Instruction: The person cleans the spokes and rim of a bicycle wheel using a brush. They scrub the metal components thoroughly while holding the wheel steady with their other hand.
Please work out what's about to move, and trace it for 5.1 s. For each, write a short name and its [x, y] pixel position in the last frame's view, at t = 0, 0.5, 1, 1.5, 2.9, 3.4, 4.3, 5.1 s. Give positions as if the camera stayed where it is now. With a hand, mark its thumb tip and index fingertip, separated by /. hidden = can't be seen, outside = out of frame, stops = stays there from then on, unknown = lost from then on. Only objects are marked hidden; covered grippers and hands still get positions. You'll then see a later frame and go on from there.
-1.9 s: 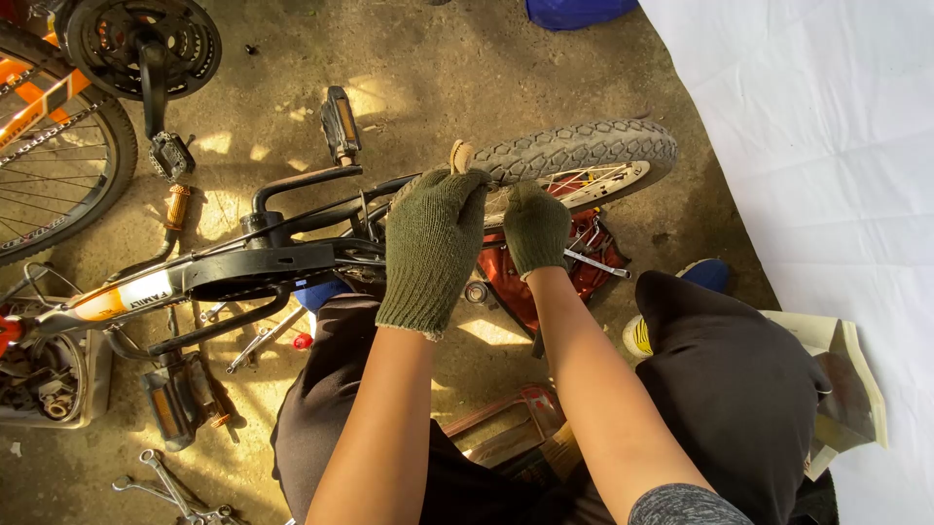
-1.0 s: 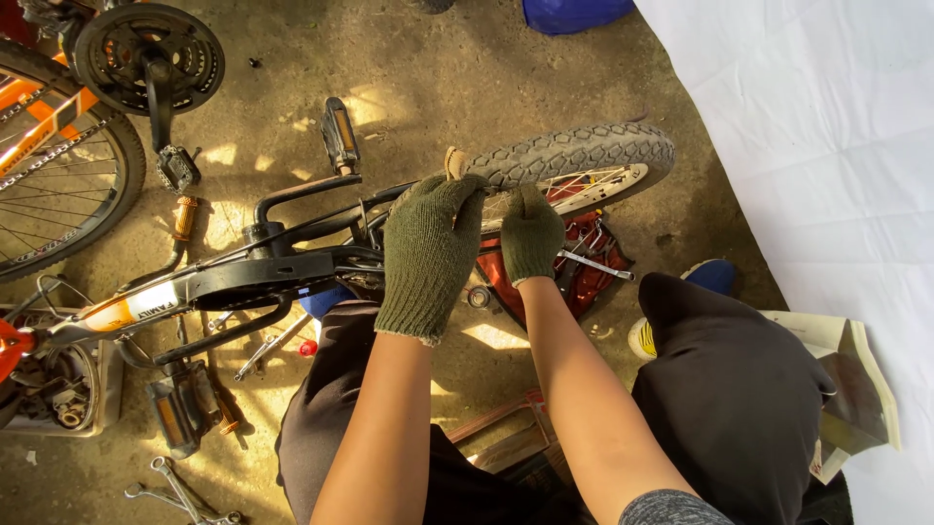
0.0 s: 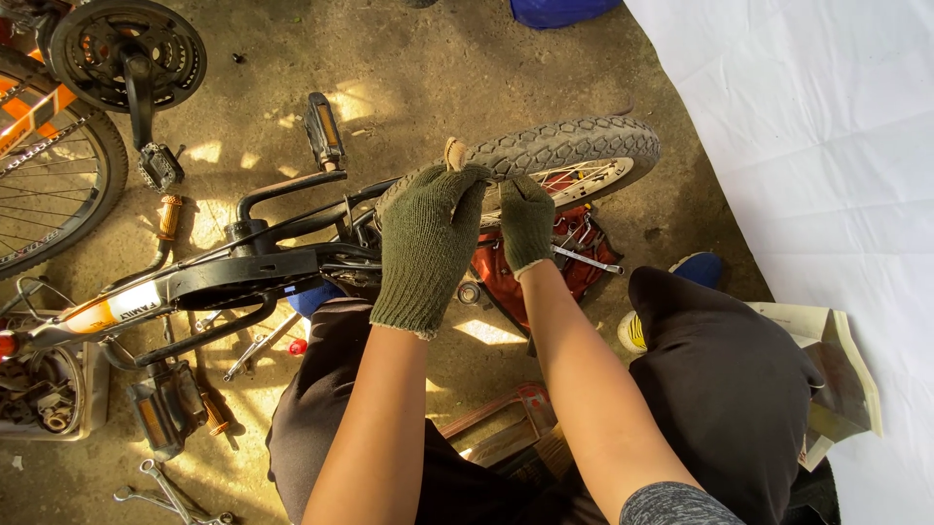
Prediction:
old toothbrush: [454, 155] [454, 154] [451, 154] [451, 156] [454, 153] [438, 152] [429, 154] [410, 162]
left hand: [488, 171]/[475, 174] [484, 165]/[469, 175] [483, 180]/[484, 175] [479, 178]/[483, 168] [481, 175]/[483, 163] [468, 177]/[474, 176] [455, 180]/[458, 180] [434, 195]/[439, 196]
right hand: [506, 185]/[498, 189] [514, 186]/[523, 182] [514, 193]/[517, 188] [512, 187]/[510, 185] [522, 203]/[518, 208] [537, 202]/[547, 195] [530, 198]/[536, 199] [525, 203]/[530, 192]

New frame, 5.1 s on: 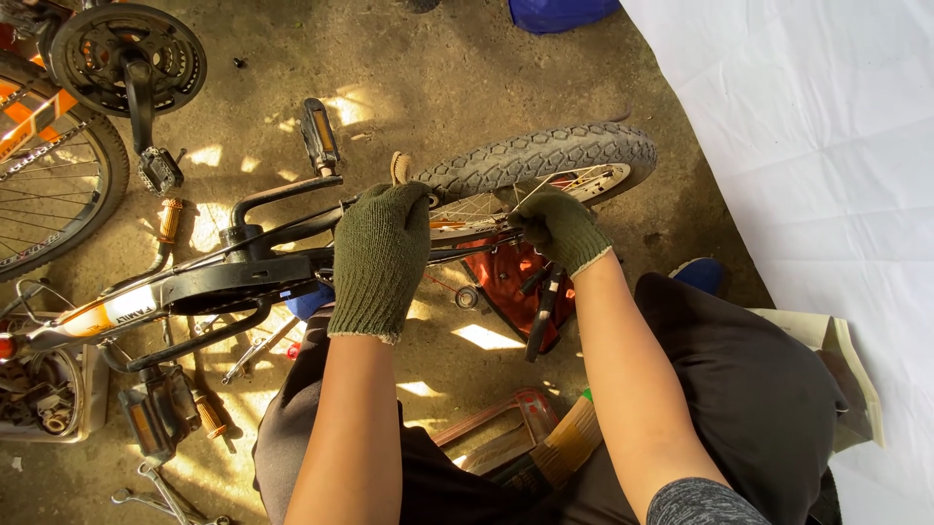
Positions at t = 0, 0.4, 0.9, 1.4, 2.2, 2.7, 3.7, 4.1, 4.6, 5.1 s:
old toothbrush: [400, 168] [396, 168] [395, 168] [376, 173] [442, 173] [448, 178] [434, 167] stops
metal washer: [433, 198] [430, 199] [428, 199] [414, 204] hidden hidden hidden hidden hidden hidden
left hand: [424, 201]/[430, 201] [421, 196]/[427, 198] [422, 197]/[426, 201] [408, 202]/[411, 200] [468, 199]/[475, 196] [470, 204]/[475, 200] [458, 195]/[463, 196] [456, 202]/[460, 199] [463, 196]/[465, 198] [460, 205]/[460, 202]
right hand: [519, 208]/[523, 197] [525, 203]/[537, 196] [549, 197]/[539, 187] [549, 199]/[559, 198] [526, 192]/[530, 185] [534, 205]/[531, 190] [508, 206]/[518, 197] [499, 186]/[514, 186] [504, 188]/[510, 195] [547, 203]/[553, 198]

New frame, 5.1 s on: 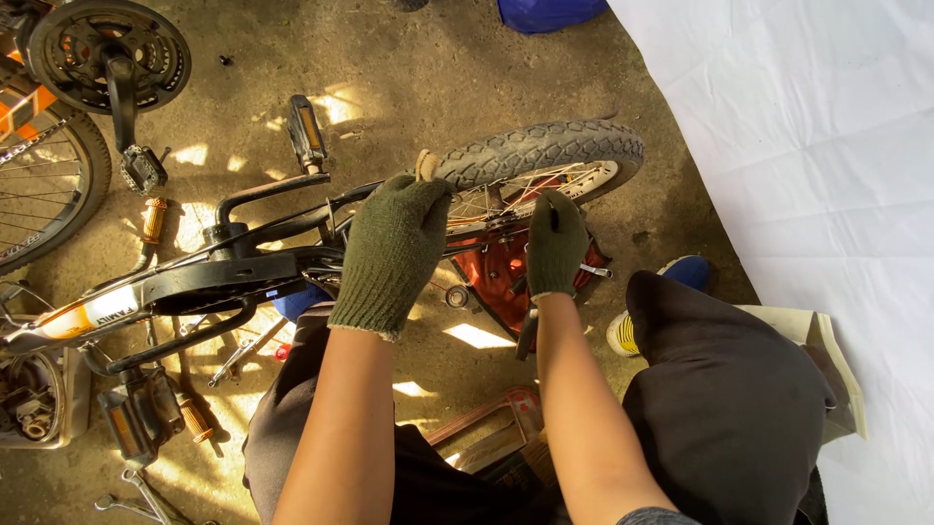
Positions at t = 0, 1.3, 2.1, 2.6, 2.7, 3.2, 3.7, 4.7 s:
old toothbrush: [425, 166] [382, 166] [417, 171] [416, 174] [417, 175] [415, 171] [413, 171] [439, 172]
left hand: [449, 200]/[449, 198] [419, 196]/[418, 194] [446, 199]/[451, 200] [445, 202]/[448, 203] [443, 200]/[449, 202] [441, 196]/[447, 200] [439, 203]/[446, 198] [461, 196]/[465, 197]
right hand: [537, 200]/[542, 195] [506, 201]/[513, 198] [508, 210]/[509, 206] [517, 199]/[496, 200] [529, 202]/[505, 198] [515, 207]/[512, 180] [524, 210]/[531, 203] [525, 215]/[522, 215]

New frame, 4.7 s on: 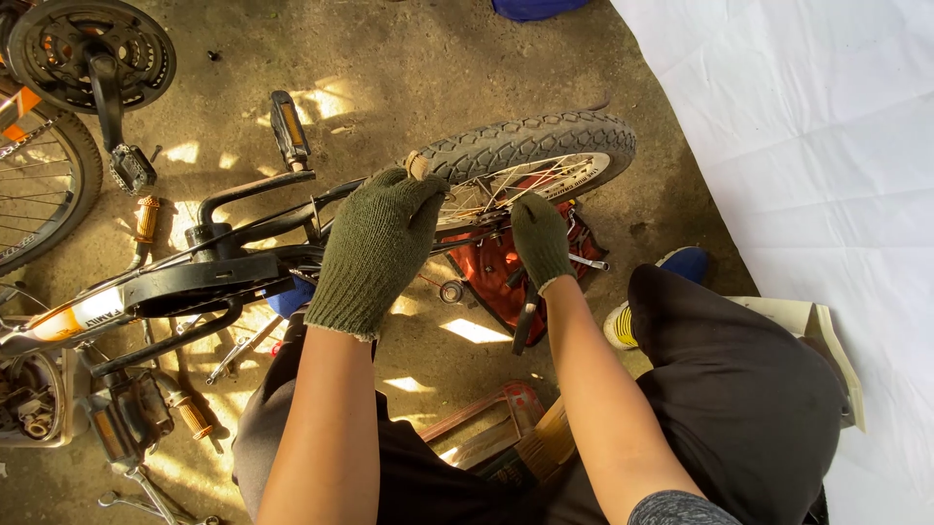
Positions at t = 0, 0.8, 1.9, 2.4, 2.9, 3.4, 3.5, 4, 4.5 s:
old toothbrush: [417, 166] [429, 177] [491, 197] [542, 192] [534, 210] [542, 193] [583, 163] [553, 181] [522, 219]
metal washer: hidden hidden [542, 230] [501, 195] [499, 196] [497, 198] [485, 194] [488, 186] hidden
left hand: [441, 191]/[446, 192] [451, 203]/[455, 200] [542, 228]/[547, 215] [522, 200]/[510, 185] [524, 197]/[513, 185] [508, 207]/[492, 187] [501, 199]/[491, 185] [503, 188]/[490, 174] [483, 184]/[474, 177]
right hand: [516, 208]/[514, 208] [491, 234]/[500, 234] [523, 264]/[519, 240] [567, 237]/[557, 192] [563, 243]/[552, 209] [571, 226]/[555, 191] [601, 204]/[589, 171] [565, 229]/[548, 191] [555, 258]/[536, 214]

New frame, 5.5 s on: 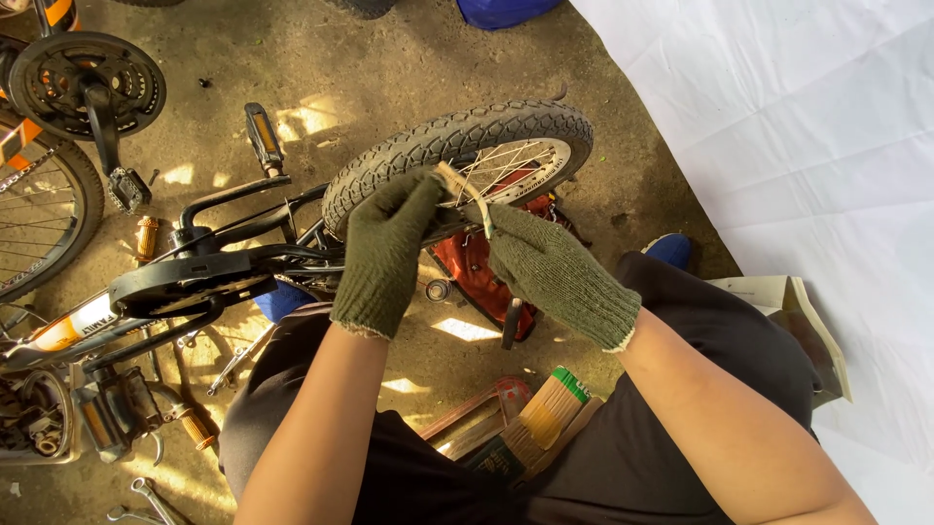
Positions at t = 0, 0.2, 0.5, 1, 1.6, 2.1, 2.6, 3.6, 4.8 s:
old toothbrush: [477, 198] [485, 192] [478, 223] [509, 228] [506, 242] [495, 240] [498, 217] stops
left hand: [451, 176]/[449, 175] [428, 165]/[424, 165] [416, 168]/[417, 165] [471, 225]/[482, 212] [490, 233]/[489, 209] [475, 223]/[475, 197] [476, 225]/[479, 202] [472, 228]/[473, 208] [470, 232]/[470, 211]
right hand: [496, 237]/[483, 219] [500, 229]/[485, 192] [494, 244]/[464, 221] [496, 219]/[486, 202] [484, 238]/[484, 232] [479, 240]/[485, 236] [486, 235]/[489, 248] [474, 231]/[479, 230] [467, 228]/[477, 226]

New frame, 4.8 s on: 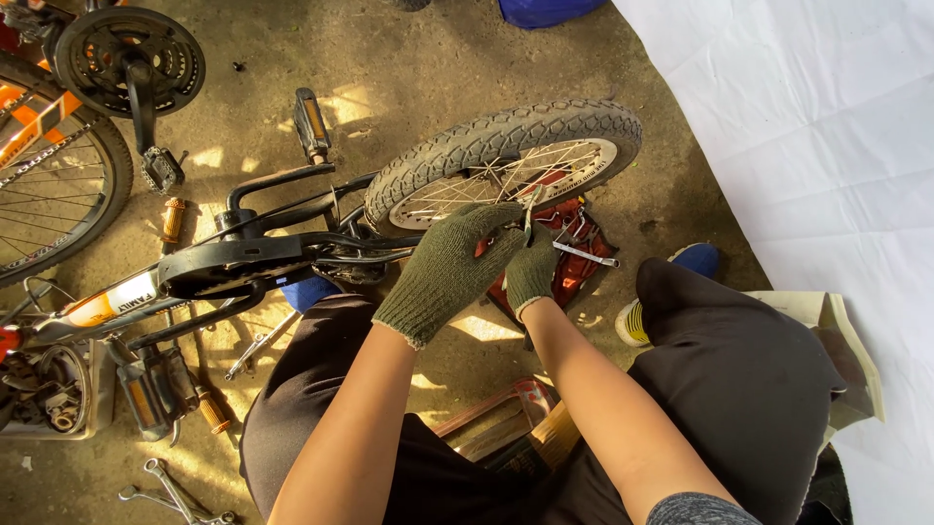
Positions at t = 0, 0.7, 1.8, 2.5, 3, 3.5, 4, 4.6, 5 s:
old toothbrush: [528, 220] [565, 233] hidden hidden [526, 275] [577, 220] [572, 227] [586, 202] [612, 199]
left hand: [529, 231]/[527, 210] [529, 225]/[527, 202] [529, 218]/[534, 192] [525, 229]/[526, 199] [519, 229]/[520, 211] [612, 223]/[603, 222] [590, 229]/[589, 211] [548, 214]/[547, 190] [545, 202]/[545, 181]
right hand: [501, 228]/[510, 226] [545, 237]/[554, 241] [490, 312]/[498, 315] [466, 295]/[477, 298] [541, 294]/[531, 282] [567, 239]/[569, 212] [560, 239]/[561, 200] [591, 224]/[583, 205] [619, 205]/[596, 192]

